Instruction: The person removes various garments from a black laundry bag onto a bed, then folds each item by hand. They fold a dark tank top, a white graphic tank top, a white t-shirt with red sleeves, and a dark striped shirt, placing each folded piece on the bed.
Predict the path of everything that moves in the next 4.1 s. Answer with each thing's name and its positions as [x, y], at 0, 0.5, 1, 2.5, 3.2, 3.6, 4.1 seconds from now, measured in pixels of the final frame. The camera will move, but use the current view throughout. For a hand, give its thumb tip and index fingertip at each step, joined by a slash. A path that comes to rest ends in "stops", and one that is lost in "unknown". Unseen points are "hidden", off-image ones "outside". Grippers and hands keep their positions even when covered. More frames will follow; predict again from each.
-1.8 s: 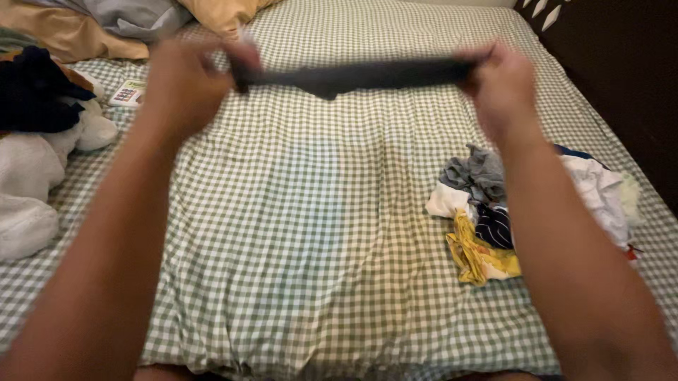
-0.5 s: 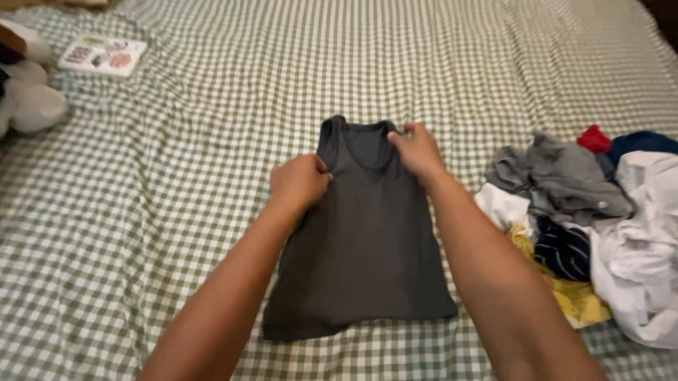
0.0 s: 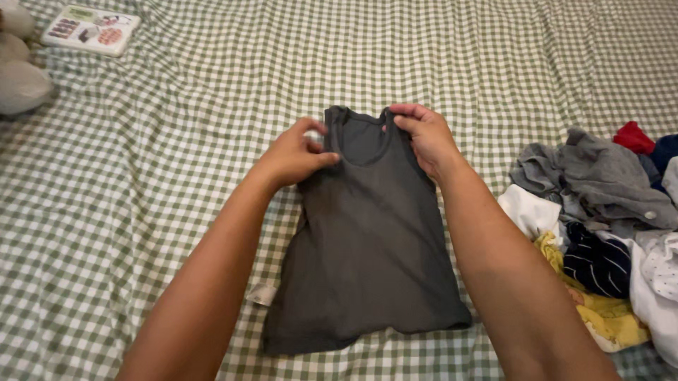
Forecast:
dark gray tank top: [367, 233] [365, 230] [368, 240] [369, 245] [365, 251] [372, 263] [364, 240]
left hand: [329, 160]/[323, 140] [306, 187]/[300, 166] [431, 343]/[431, 322] [379, 353]/[402, 334] [243, 369]/[258, 355] [290, 376]/[277, 345] [317, 142]/[318, 135]
right hand: [397, 119]/[389, 109] [423, 184]/[430, 157] [450, 347]/[453, 298] [455, 347]/[452, 326] [470, 369]/[465, 356] [465, 375]/[456, 347] [411, 153]/[417, 131]

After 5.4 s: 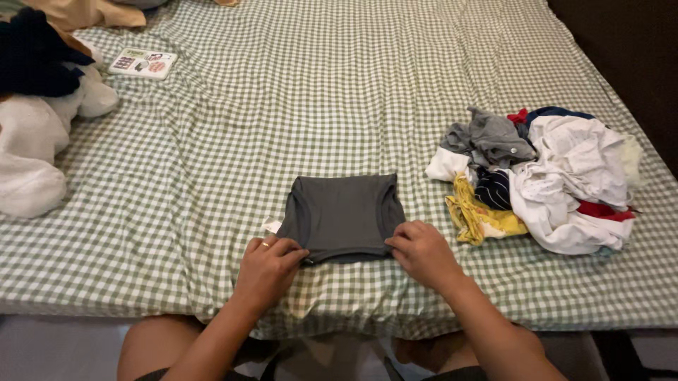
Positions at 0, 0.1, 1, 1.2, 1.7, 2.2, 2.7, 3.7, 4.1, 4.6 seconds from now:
dark gray tank top: [343, 214] [344, 215] [345, 215] [345, 216] [343, 212] [343, 204] [341, 184] [341, 184] [340, 179] [339, 56]
left hand: [297, 260]/[303, 252] [299, 262]/[303, 254] [292, 190]/[308, 165] [300, 185]/[306, 176] [290, 178]/[289, 172] [315, 254]/[313, 235] [308, 129]/[304, 116] [292, 150]/[289, 156] [293, 155]/[297, 149] [273, 58]/[278, 44]
right hand: [396, 252]/[391, 244] [397, 255]/[390, 246] [402, 187]/[385, 162] [395, 187]/[386, 179] [401, 179]/[399, 173] [391, 254]/[383, 230] [381, 131]/[379, 124] [394, 158]/[397, 159] [394, 165]/[390, 151] [412, 64]/[412, 56]

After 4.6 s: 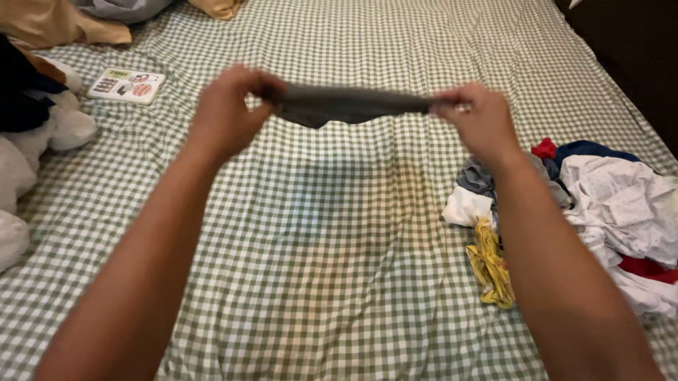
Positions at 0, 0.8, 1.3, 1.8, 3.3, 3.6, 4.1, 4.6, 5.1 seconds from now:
dark gray tank top: [350, 104] [346, 199] [345, 203] [345, 216] [350, 200] [353, 168] [344, 230] [342, 251] [344, 251]
left hand: [272, 107]/[277, 91] [295, 218]/[287, 216] [295, 224]/[284, 214] [290, 237]/[278, 225] [339, 155]/[346, 148] [320, 146]/[328, 132] [294, 241]/[299, 233] [312, 239]/[275, 216] [316, 238]/[291, 221]
right hand: [435, 112]/[435, 102] [400, 225]/[408, 225] [399, 227]/[409, 222] [399, 233]/[411, 227] [372, 230]/[387, 217] [400, 191]/[407, 169] [397, 255]/[400, 235] [375, 254]/[399, 232] [381, 240]/[389, 234]

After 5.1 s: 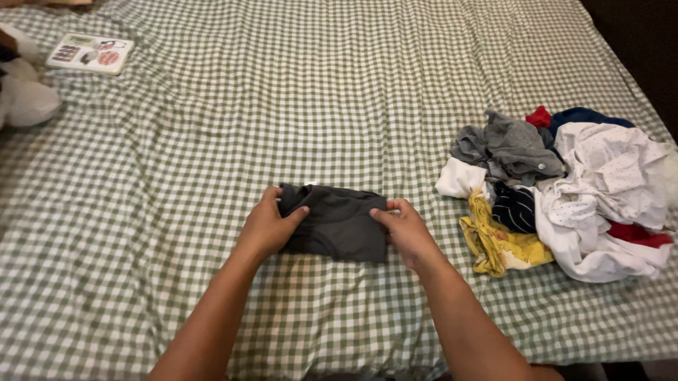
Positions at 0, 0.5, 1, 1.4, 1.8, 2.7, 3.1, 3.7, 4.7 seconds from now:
dark gray tank top: [335, 223] [392, 129] [449, 87] [473, 81] [491, 91] [422, 123] stops
white rainbow graphic tank top: [461, 179] [461, 179] [461, 179] [461, 179] [461, 179] [475, 183] [452, 141] [339, 194] [382, 193]
left hand: [305, 211]/[278, 194] [344, 124]/[335, 97] [421, 77]/[425, 62] [442, 53]/[444, 47] [446, 100]/[447, 82] [485, 175]/[484, 169] [452, 120]/[450, 119] [418, 117]/[415, 119] [257, 254]/[276, 235]
right hand: [373, 211]/[381, 205] [410, 170]/[415, 147] [425, 135]/[450, 122] [437, 134]/[469, 121] [434, 140]/[471, 119] [431, 241]/[445, 218] [493, 222]/[524, 197] [381, 185]/[364, 154] [430, 89]/[429, 75]

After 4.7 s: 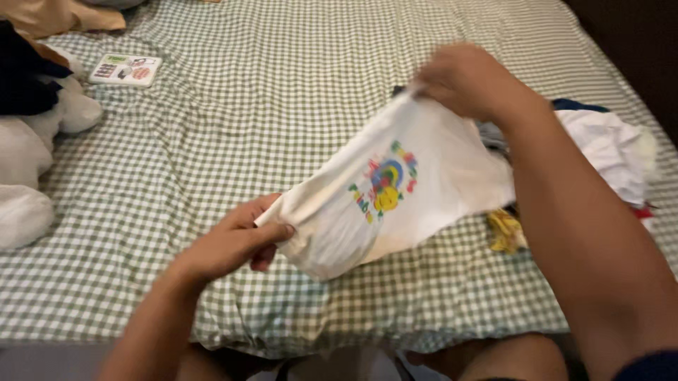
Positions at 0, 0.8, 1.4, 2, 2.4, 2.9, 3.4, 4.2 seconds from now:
white rainbow graphic tank top: [387, 185] [313, 191] [325, 205] [333, 215] [335, 214] [338, 195] [336, 183] [338, 184]
left hand: [287, 230]/[300, 217] [242, 239]/[255, 241] [258, 262]/[269, 262] [271, 285]/[265, 297] [285, 170]/[280, 164] [296, 104]/[294, 107] [284, 164]/[278, 170] [292, 172]/[284, 167]
right hand: [423, 95]/[422, 84] [362, 188]/[368, 185] [361, 248]/[376, 204] [396, 268]/[401, 261] [387, 160]/[396, 150] [381, 105]/[389, 99] [388, 163]/[390, 169] [389, 172]/[387, 165]

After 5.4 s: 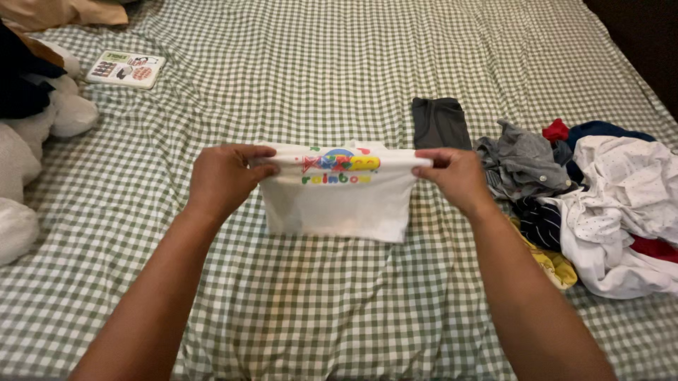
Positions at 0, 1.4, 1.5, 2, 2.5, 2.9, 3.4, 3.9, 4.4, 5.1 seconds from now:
white rainbow graphic tank top: [339, 185] [340, 203] [340, 203] [342, 203] [350, 203] [350, 200] [372, 132] [356, 207] [361, 205] [431, 140]
left hand: [273, 170]/[269, 154] [276, 238]/[274, 222] [300, 242]/[297, 216] [294, 215]/[296, 204] [351, 169]/[344, 169] [349, 172]/[344, 168] [348, 81]/[346, 91] [310, 214]/[303, 207] [335, 185]/[318, 189] [417, 91]/[420, 62]
right hand: [415, 170]/[417, 154] [404, 232]/[408, 211] [379, 230]/[391, 199] [389, 236]/[403, 220] [352, 230]/[344, 232] [349, 228]/[347, 232] [425, 160]/[422, 162] [390, 258]/[390, 255] [390, 207]/[390, 215] [438, 168]/[487, 152]

